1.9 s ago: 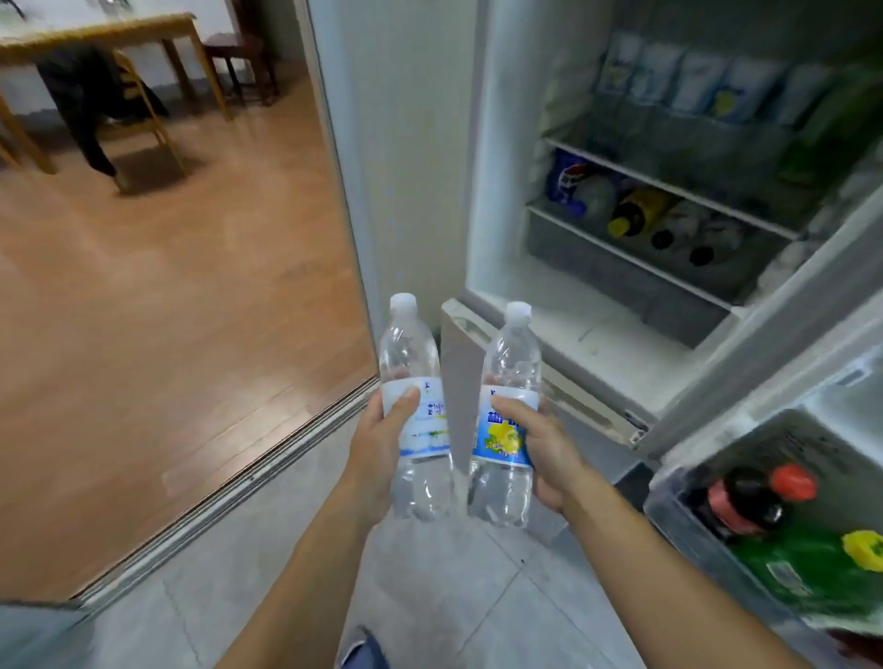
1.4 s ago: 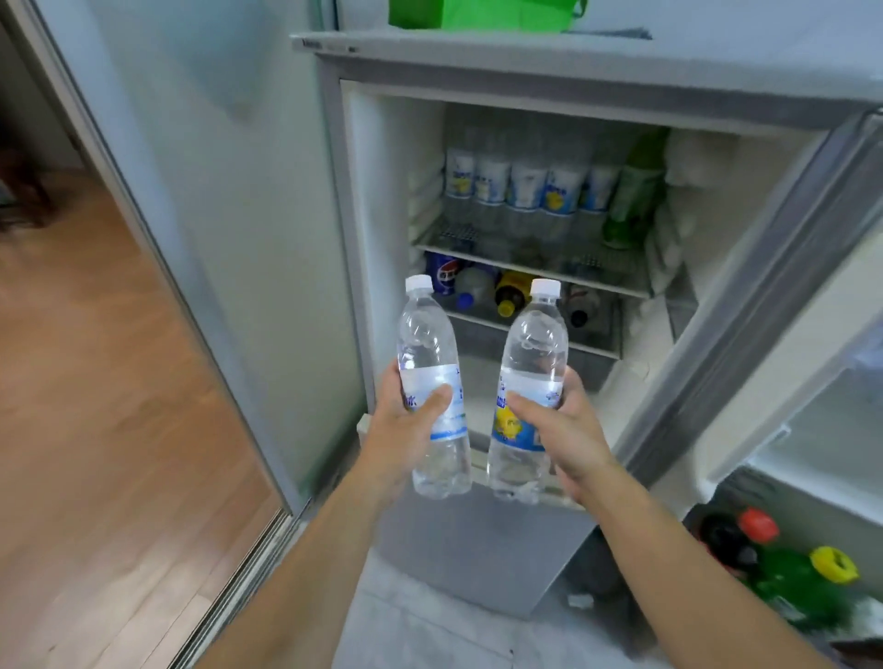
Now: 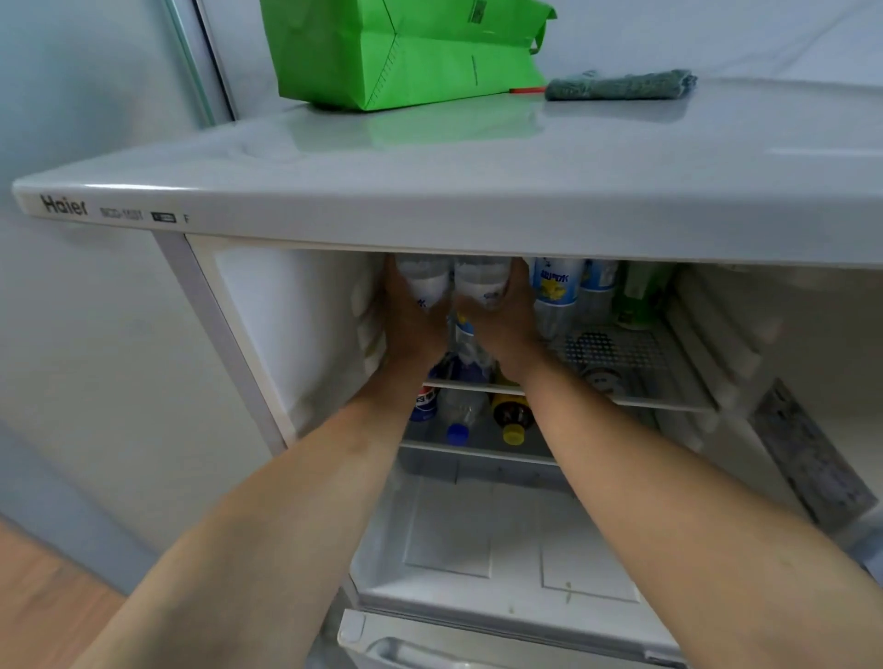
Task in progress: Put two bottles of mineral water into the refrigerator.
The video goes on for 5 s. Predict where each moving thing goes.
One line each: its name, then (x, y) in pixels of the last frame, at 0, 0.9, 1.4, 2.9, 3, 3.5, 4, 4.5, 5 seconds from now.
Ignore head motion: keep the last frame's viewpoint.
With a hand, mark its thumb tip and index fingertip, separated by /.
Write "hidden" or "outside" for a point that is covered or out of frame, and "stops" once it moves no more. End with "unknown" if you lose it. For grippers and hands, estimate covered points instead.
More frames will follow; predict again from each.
clear water bottle with white cap: (480, 286) (465, 297) (467, 299) hidden hidden hidden hidden hidden hidden
left hand: (452, 289)/(406, 253) (427, 346)/(406, 309) (436, 407)/(435, 385) outside outside outside outside outside outside
right hand: (453, 299)/(490, 265) (467, 324)/(484, 310) (546, 384)/(542, 405) unknown

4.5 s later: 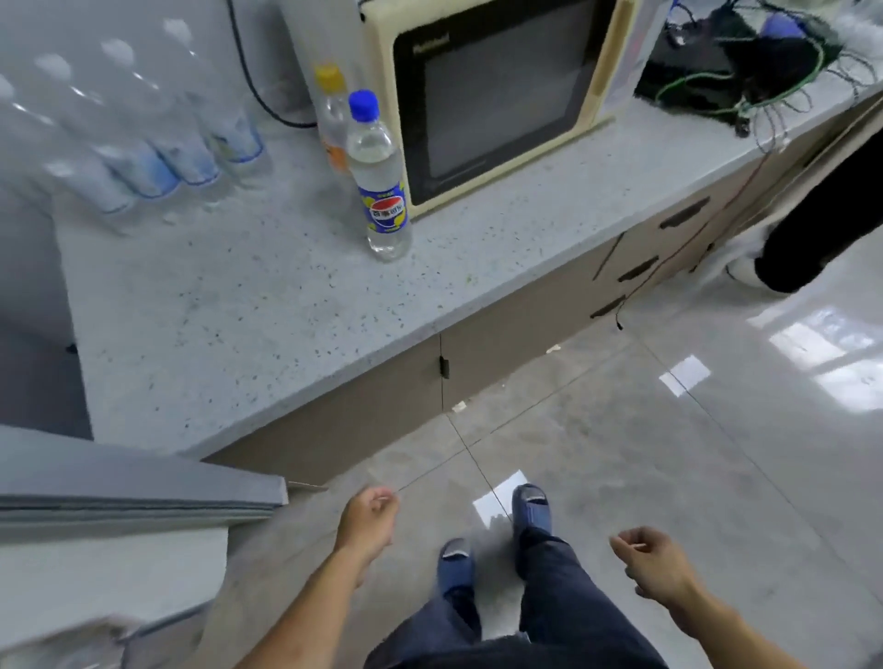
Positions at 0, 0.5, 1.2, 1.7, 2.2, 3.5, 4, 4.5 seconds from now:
clear water bottle with white cap: (177, 134) (177, 134) (177, 134) (184, 134) (183, 153) (221, 326) (267, 368) (396, 549)
clear water bottle with white cap: (225, 113) (225, 113) (225, 113) (230, 118) (240, 136) (291, 244) (342, 274) (416, 424)
left hand: (392, 500)/(394, 499) (374, 486)/(376, 485) (173, 200)/(151, 189) (151, 57)/(95, 18) (151, 101)/(133, 88) (253, 287)/(189, 296) (284, 341)/(262, 348) (404, 528)/(404, 530)
right hand: (613, 545)/(620, 558) (521, 389)/(525, 390) (204, 123)/(213, 100) (173, 41)/outside (202, 77)/(189, 64) (249, 252)/(259, 205) (311, 274)/(310, 250) (395, 417)/(392, 430)

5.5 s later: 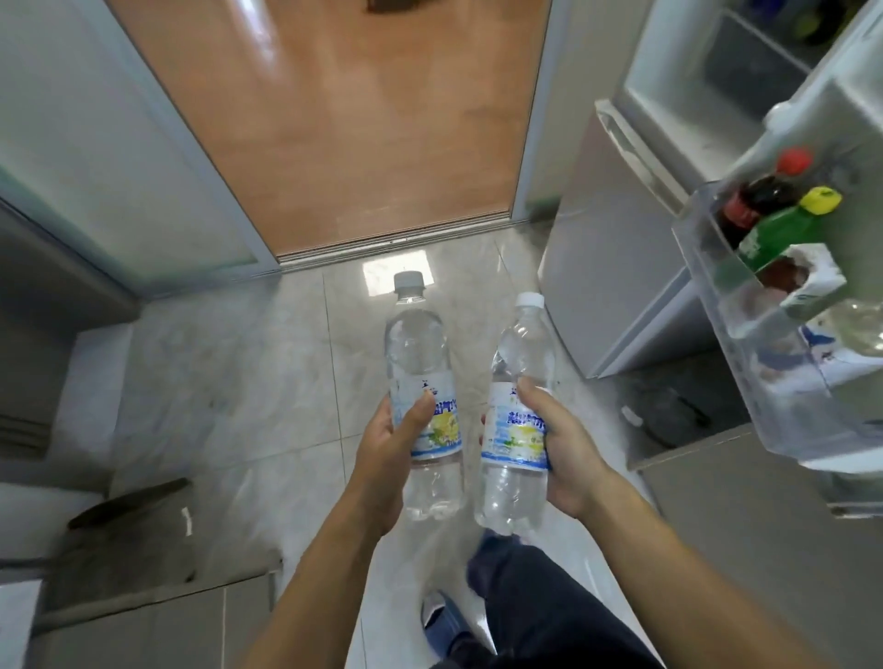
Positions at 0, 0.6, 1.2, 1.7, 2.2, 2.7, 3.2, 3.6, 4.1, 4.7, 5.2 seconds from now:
clear water bottle with white cap: (422, 400) (479, 162) (585, 2) outside outside outside outside outside outside outside hidden
clear water bottle with white cap: (517, 417) (554, 168) (633, 35) outside outside outside outside outside outside outside hidden
left hand: (436, 400)/(435, 395) (488, 154)/(485, 176) outside/(596, 23) outside outside outside outside outside outside outside (614, 201)/(629, 194)
right hand: (513, 389)/(489, 393) (563, 153)/(531, 174) (630, 28)/(635, 54) outside outside outside outside outside outside (818, 12)/outside (541, 277)/(550, 275)

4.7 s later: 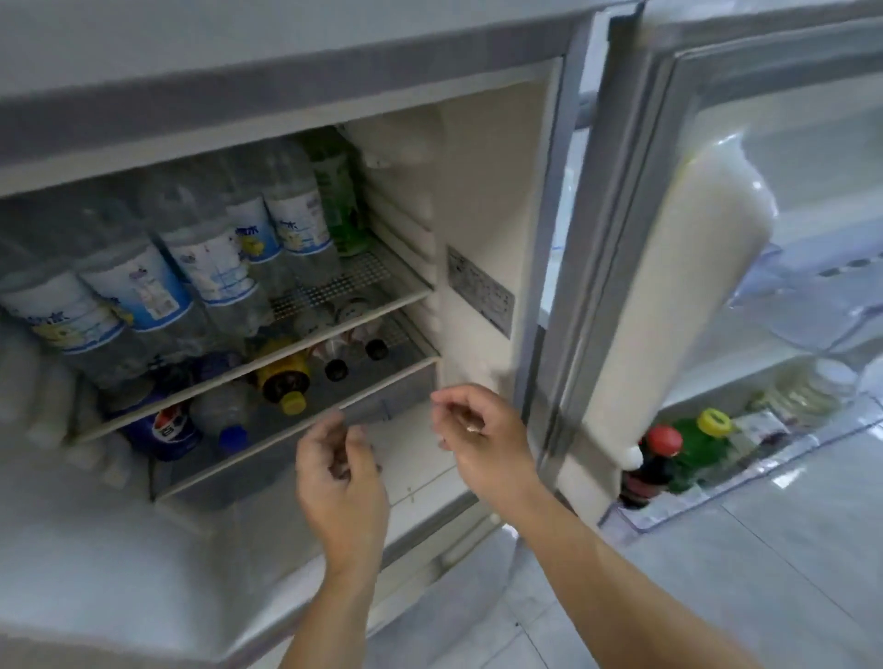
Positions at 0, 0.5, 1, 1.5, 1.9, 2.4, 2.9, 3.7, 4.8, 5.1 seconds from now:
left hand: (354, 431)/(343, 413) outside/(774, 651) outside outside (881, 641)/(866, 634) (855, 577)/(843, 578) (852, 436)/(849, 439) (802, 321)/(791, 319) (584, 185)/(561, 187) (568, 187)/(551, 175)
right hand: (436, 414)/(428, 406) outside outside outside outside outside outside (823, 279)/(819, 278) (579, 167)/(564, 159) (578, 177)/(567, 173)

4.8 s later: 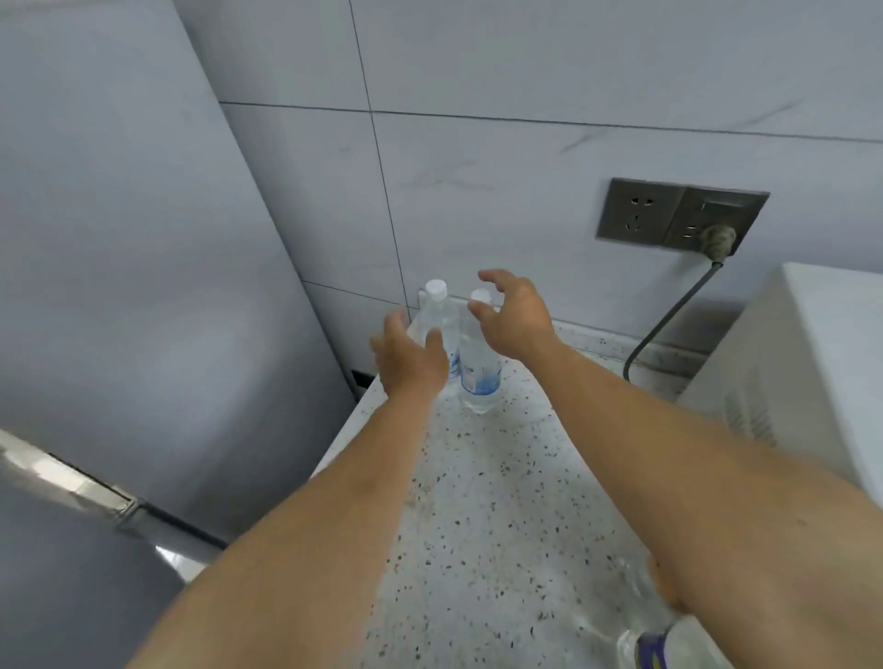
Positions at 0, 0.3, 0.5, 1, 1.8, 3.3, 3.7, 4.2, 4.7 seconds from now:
clear water bottle with white cap: (440, 335) (442, 349) (441, 357) (430, 459) (440, 532) outside outside outside outside
clear water bottle with white cap: (479, 355) (479, 361) (484, 369) (498, 426) (528, 566) outside outside outside outside
left hand: (431, 325)/(402, 307) (436, 314)/(435, 283) (441, 332)/(433, 313) (438, 482)/(420, 465) (452, 627)/(408, 548) outside unknown
right hand: (474, 298)/(482, 273) (468, 310)/(471, 295) (476, 327)/(486, 320) (512, 439)/(512, 445) (477, 610)/(527, 548) outside outside outside outside

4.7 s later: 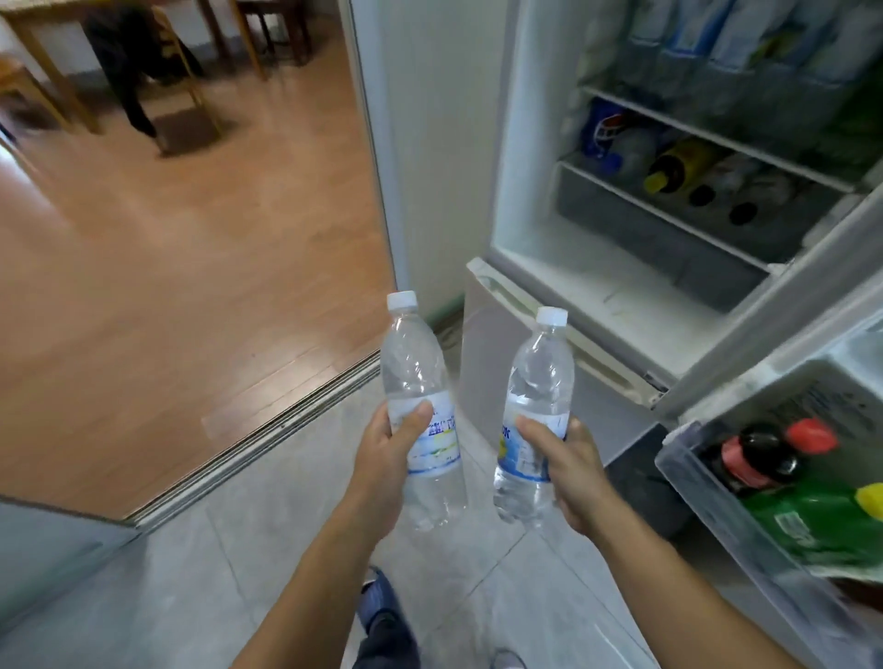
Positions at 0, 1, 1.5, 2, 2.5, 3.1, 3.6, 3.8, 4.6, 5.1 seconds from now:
clear water bottle with white cap: (421, 412) (587, 89) (634, 4) (652, 15) (657, 11) (765, 36) (863, 75) (868, 74) stops
clear water bottle with white cap: (534, 418) (771, 136) (802, 55) (788, 70) (793, 65) stops
left hand: (429, 410)/(429, 401) (603, 98)/(593, 88) (655, 6)/outside (678, 9)/outside (680, 17)/outside (775, 58)/(780, 10) (753, 60)/(760, 45) (718, 66)/(727, 48) (636, 162)/(645, 147) (603, 315)/(615, 307)
right hand: (515, 424)/(511, 410) (728, 114)/(763, 122) (768, 26)/(813, 25) (776, 16)/(842, 19) (759, 74)/(808, 66) (705, 85)/(762, 64) (817, 85)/(879, 86) (814, 88)/outside (745, 145)/(761, 138) (626, 386)/(635, 387)

